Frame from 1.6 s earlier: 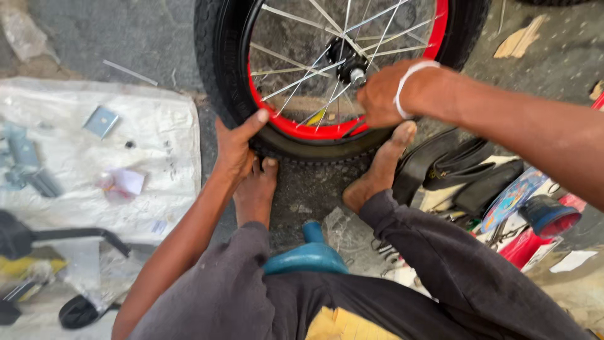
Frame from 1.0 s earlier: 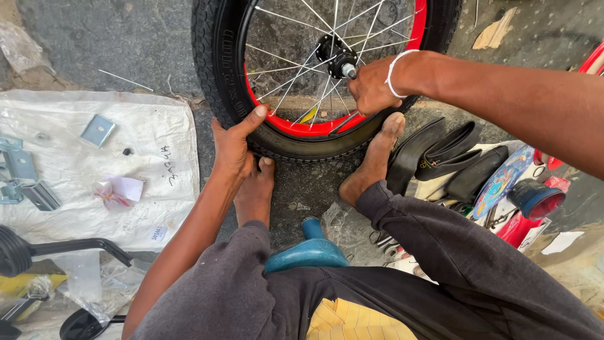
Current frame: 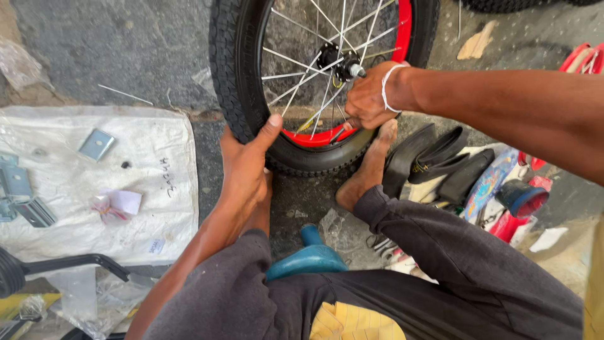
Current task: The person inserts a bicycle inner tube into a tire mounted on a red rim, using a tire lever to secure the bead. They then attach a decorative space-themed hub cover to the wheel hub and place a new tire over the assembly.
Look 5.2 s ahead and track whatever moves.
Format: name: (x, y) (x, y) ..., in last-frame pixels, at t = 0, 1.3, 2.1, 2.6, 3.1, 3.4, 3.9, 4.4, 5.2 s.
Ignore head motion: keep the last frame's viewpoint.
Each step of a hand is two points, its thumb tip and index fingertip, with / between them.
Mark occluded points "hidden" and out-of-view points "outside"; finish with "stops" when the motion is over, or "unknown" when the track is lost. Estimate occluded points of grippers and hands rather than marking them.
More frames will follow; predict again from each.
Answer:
red-rimmed wheel with black tire: (328, 55) (413, 59) (501, 216) stops
black rubber inner tube: (404, 158) (404, 158) (457, 187) outside outside outside (543, 317) outside outside
left hand: (274, 116)/(260, 106) (241, 81)/(242, 78) (131, 166)/(98, 144) outside outside outside outside/(549, 229) outside outside
right hand: (357, 121)/(368, 105) (342, 120)/(336, 123) (448, 171)/(463, 160) unknown

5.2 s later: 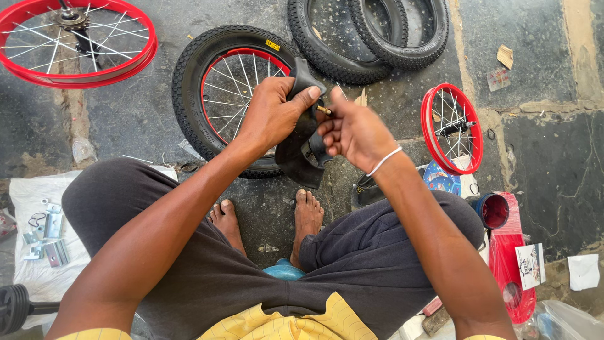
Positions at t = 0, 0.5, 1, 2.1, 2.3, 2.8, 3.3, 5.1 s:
black rubber inner tube: (302, 130) (300, 127) (300, 128) (300, 131) (301, 131) (299, 131) (264, 122) (298, 81)
left hand: (319, 89)/(316, 103) (315, 89)/(306, 105) (313, 90)/(309, 105) (315, 92)/(309, 107) (314, 92)/(307, 108) (310, 95)/(301, 113) (270, 75)/(274, 79) (220, 45)/(225, 58)
right hand: (332, 98)/(324, 111) (328, 100)/(322, 113) (329, 106)/(325, 109) (331, 104)/(324, 113) (336, 112)/(326, 110) (331, 117)/(324, 109) (464, 106)/(452, 113) (355, 87)/(353, 70)

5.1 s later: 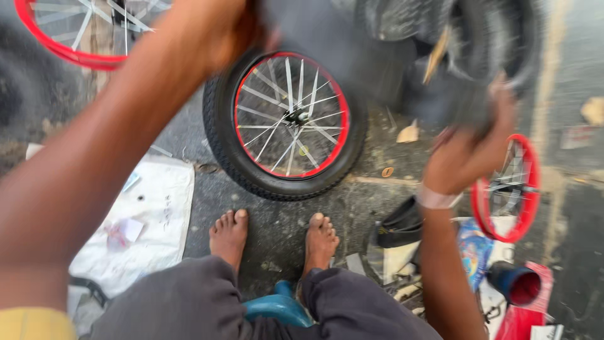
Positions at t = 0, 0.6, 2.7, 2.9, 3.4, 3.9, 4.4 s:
black rubber inner tube: (377, 61) (284, 138) (299, 132) (293, 130) (289, 138) stops
left hand: outside (210, 103)/(198, 103) (197, 82)/(191, 85) (204, 90)/(189, 94) (247, 186)/(258, 169) (252, 181)/(260, 168) (258, 181)/(269, 164)
right hand: (461, 109)/(473, 82) (353, 151)/(353, 137) (335, 176)/(331, 157) (320, 183)/(314, 159) (298, 175)/(286, 163) (295, 173)/(288, 163) (290, 182)/(285, 170)

